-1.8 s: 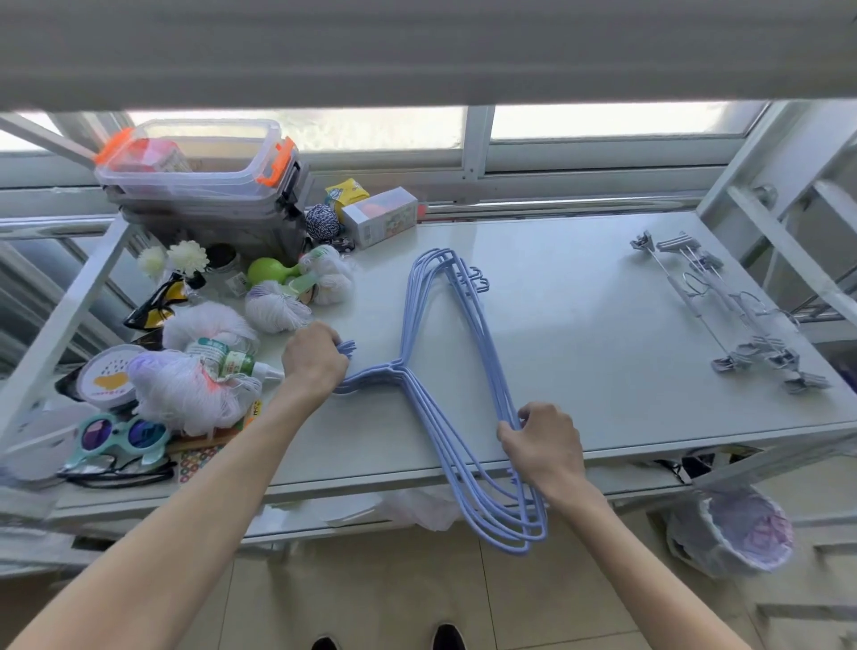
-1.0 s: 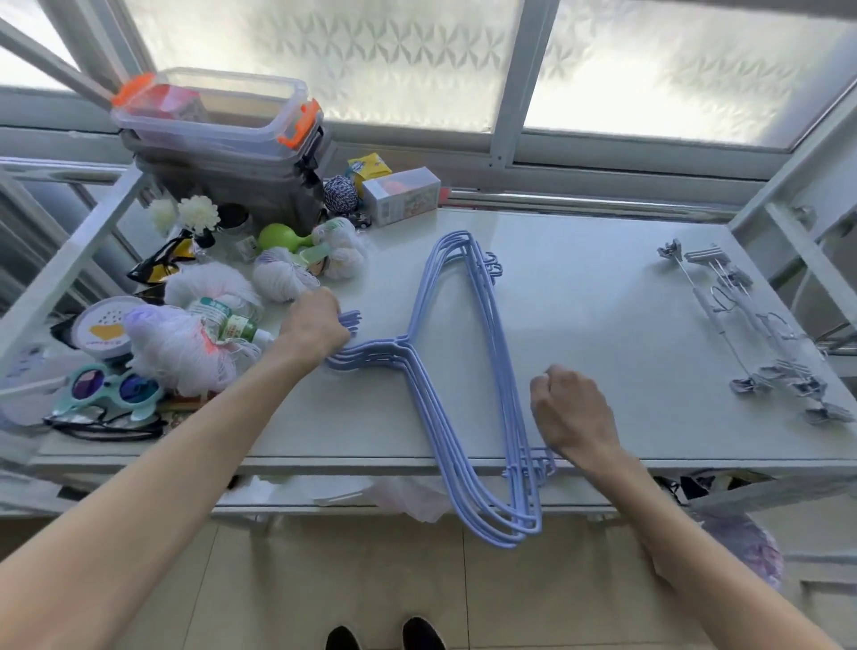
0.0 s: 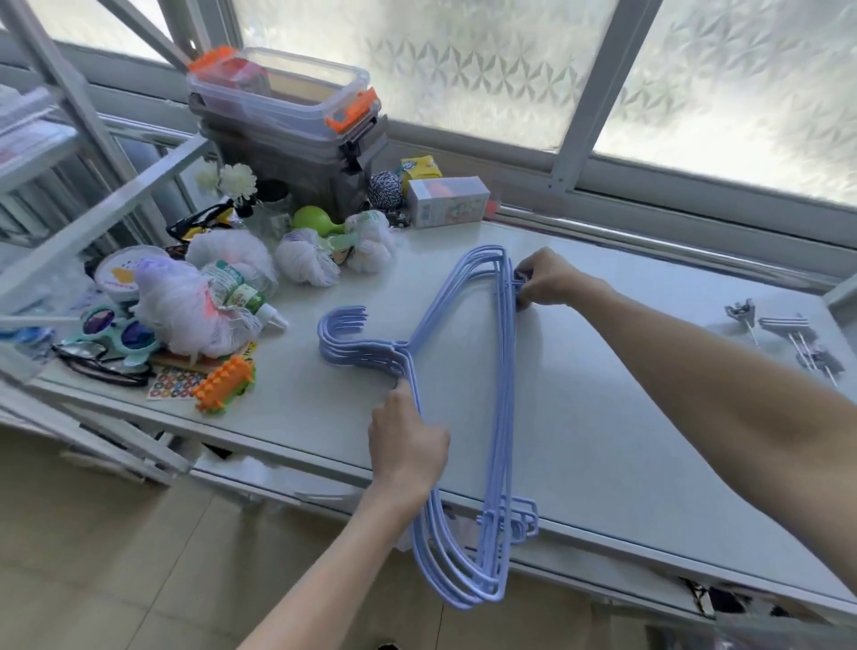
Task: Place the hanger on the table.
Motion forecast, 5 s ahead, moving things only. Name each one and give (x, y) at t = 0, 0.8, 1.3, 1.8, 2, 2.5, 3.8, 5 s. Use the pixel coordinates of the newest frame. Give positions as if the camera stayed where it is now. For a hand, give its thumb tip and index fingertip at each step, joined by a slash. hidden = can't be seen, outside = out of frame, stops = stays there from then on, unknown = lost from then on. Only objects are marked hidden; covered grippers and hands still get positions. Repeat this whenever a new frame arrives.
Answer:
left hand: (425, 428)/(424, 412) (419, 430)/(417, 401) (422, 434)/(425, 397) (425, 449)/(429, 397) (427, 446)/(431, 399) (411, 412)/(420, 416) (387, 359)/(366, 357) (392, 364)/(377, 353)
right hand: (519, 309)/(529, 296) (519, 308)/(528, 301) (518, 304)/(527, 298) (529, 290)/(531, 289) (536, 286)/(539, 283) (507, 359)/(511, 352) (502, 341)/(498, 350) (502, 343)/(510, 344)

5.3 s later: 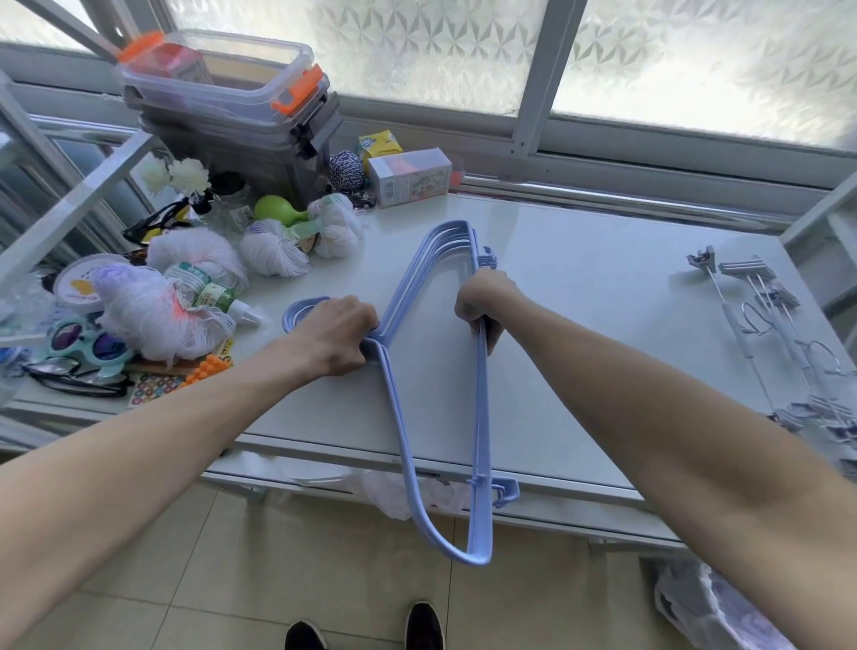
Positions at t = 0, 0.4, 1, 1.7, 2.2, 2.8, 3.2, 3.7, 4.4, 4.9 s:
left hand: (359, 340)/(351, 335) (354, 338)/(350, 331) (347, 331)/(345, 328) (368, 342)/(343, 335) (365, 341)/(347, 332) (349, 333)/(348, 327) (346, 333)/(343, 327) (319, 340)/(323, 342) (324, 349)/(321, 347) (318, 337)/(314, 340)
right hand: (476, 316)/(477, 315) (450, 307)/(502, 318) (509, 256)/(501, 254) (489, 259)/(484, 249) (490, 268)/(495, 261) (487, 278)/(489, 260) (489, 272)/(489, 254) (493, 270)/(491, 264) (491, 265)/(489, 253) (487, 268)/(489, 254)

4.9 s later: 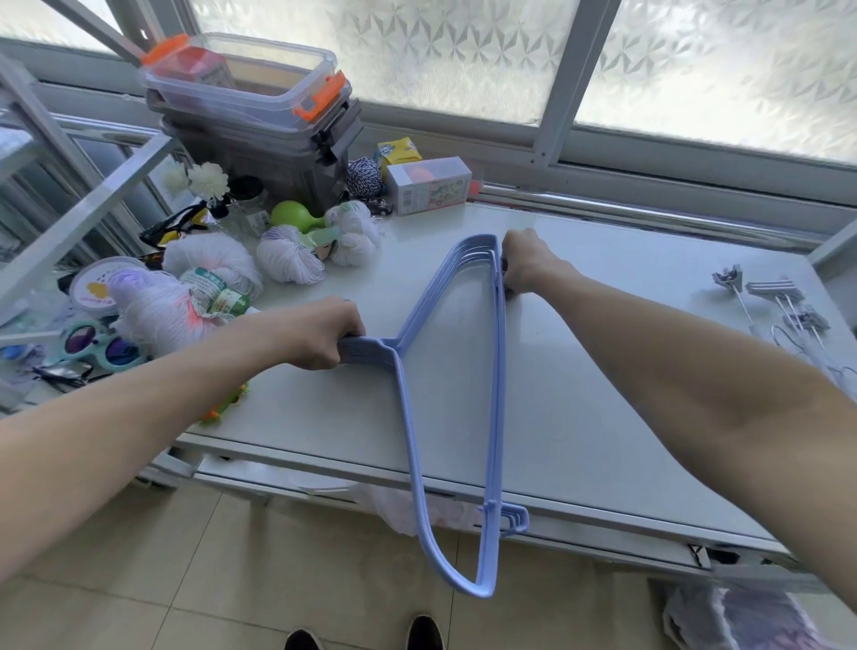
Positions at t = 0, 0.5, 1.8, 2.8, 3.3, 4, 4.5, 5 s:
stack of blue plastic hangers: (449, 371) (449, 371) (448, 372) (449, 376) (466, 354) (479, 327) stops
left hand: (333, 348)/(329, 352) (328, 360)/(348, 355) (335, 337)/(332, 323) (377, 371)/(396, 381) (402, 351)/(418, 358) (424, 326)/(439, 330) (431, 328)/(448, 329) (434, 324)/(474, 337)
right hand: (506, 281)/(509, 267) (509, 278)/(509, 268) (517, 271)/(525, 264) (519, 377)/(508, 386) (531, 352)/(520, 363) (540, 329)/(529, 333) (531, 331)/(519, 341) (529, 347)/(524, 342)

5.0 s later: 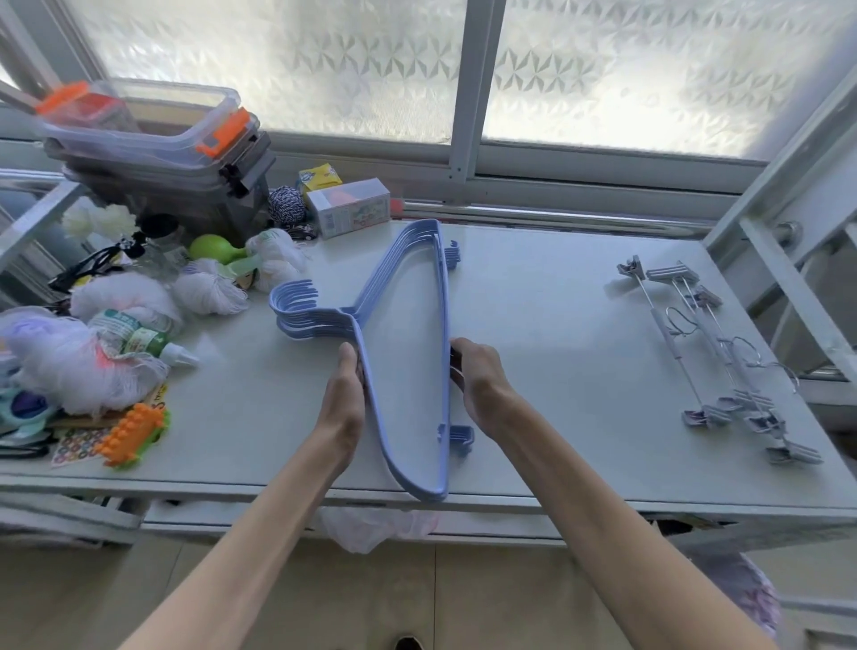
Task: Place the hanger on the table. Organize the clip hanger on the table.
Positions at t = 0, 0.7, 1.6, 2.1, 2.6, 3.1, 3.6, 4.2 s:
gray metal clip hanger: (702, 332) (702, 332) (702, 332) (722, 335) (643, 322) (573, 343) (565, 357) (565, 357)
gray metal clip hanger: (718, 342) (718, 342) (718, 342) (718, 342) (718, 342) (718, 342) (710, 343) (703, 321)
left hand: (348, 340)/(387, 348) (403, 359)/(423, 344) (637, 392)/(631, 359) (649, 378)/(647, 347) (645, 304)/(654, 322) (585, 324)/(599, 333) (619, 353)/(606, 343) (620, 354)/(618, 349)
right hand: (445, 351)/(440, 347) (625, 404)/(610, 398) (753, 389)/(756, 388) (773, 359)/(770, 373) (696, 364)/(700, 373) (685, 373)/(678, 398) (738, 354)/(739, 364) (747, 362)/(736, 363)

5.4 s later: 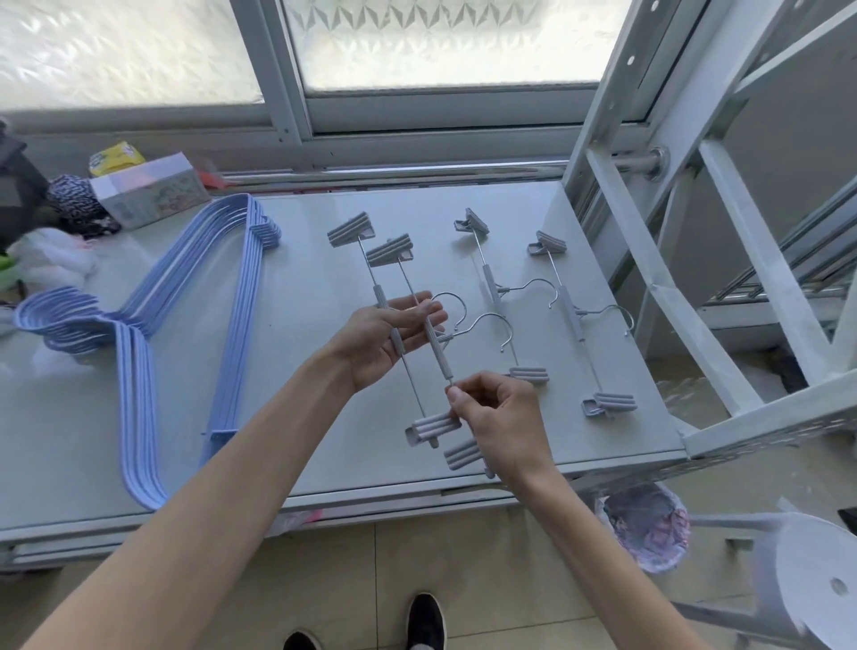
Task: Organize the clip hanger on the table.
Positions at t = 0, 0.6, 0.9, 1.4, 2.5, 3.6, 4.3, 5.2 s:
gray metal clip hanger: (390, 320) (387, 324) (374, 328) (365, 328) (362, 322) (361, 325) (361, 317) (364, 323)
gray metal clip hanger: (437, 346) (431, 352) (419, 355) (408, 350) (396, 333) (391, 340) stops
gray metal clip hanger: (493, 291) (493, 291) (493, 291) (490, 293) (426, 341) (422, 354) (422, 342) (418, 348)
gray metal clip hanger: (572, 314) (572, 314) (572, 314) (572, 314) (572, 314) (564, 317) (466, 367) (442, 361)
left hand: (430, 308)/(435, 303) (425, 312)/(432, 307) (414, 316)/(421, 310) (402, 315)/(410, 308) (409, 302)/(405, 293) (407, 306)/(403, 294) (407, 296)/(402, 285) (416, 296)/(416, 289)
right hand: (451, 389)/(448, 403) (467, 380)/(460, 406) (536, 341)/(527, 349) (507, 338)/(503, 347) (453, 394)/(455, 414) (564, 336)/(562, 345) (478, 405)/(485, 408) (449, 395)/(461, 399)

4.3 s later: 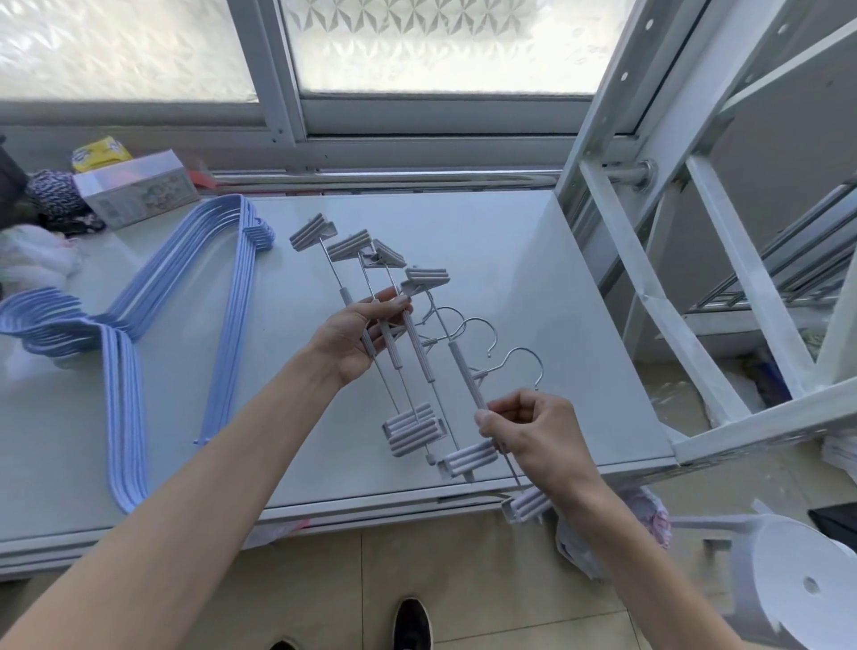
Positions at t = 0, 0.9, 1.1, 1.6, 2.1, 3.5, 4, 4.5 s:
gray metal clip hanger: (358, 323) (362, 329) (365, 327) (415, 315) (452, 301) (441, 292) stops
gray metal clip hanger: (388, 338) (386, 344) (389, 344) (438, 334) (471, 316) (475, 320) (477, 318) (477, 313)
gray metal clip hanger: (419, 348) (416, 355) (418, 355) (466, 345) (497, 325) (507, 328) (510, 325) (509, 319)
gray metal clip hanger: (466, 375) (442, 369) (442, 369) (492, 359) (522, 340) (552, 337) (560, 341) (569, 333)
left hand: (406, 303)/(400, 292) (415, 303)/(414, 296) (419, 305)/(415, 296) (470, 303)/(466, 295) (508, 285)/(497, 290) (499, 314)/(478, 272) (521, 330)/(504, 284) (522, 322)/(501, 279)
right hand: (477, 413)/(484, 416) (448, 403)/(459, 407) (450, 404)/(458, 411) (496, 392)/(502, 397) (526, 359)/(531, 363) (562, 362)/(561, 359) (573, 365)/(573, 360) (583, 360)/(581, 353)

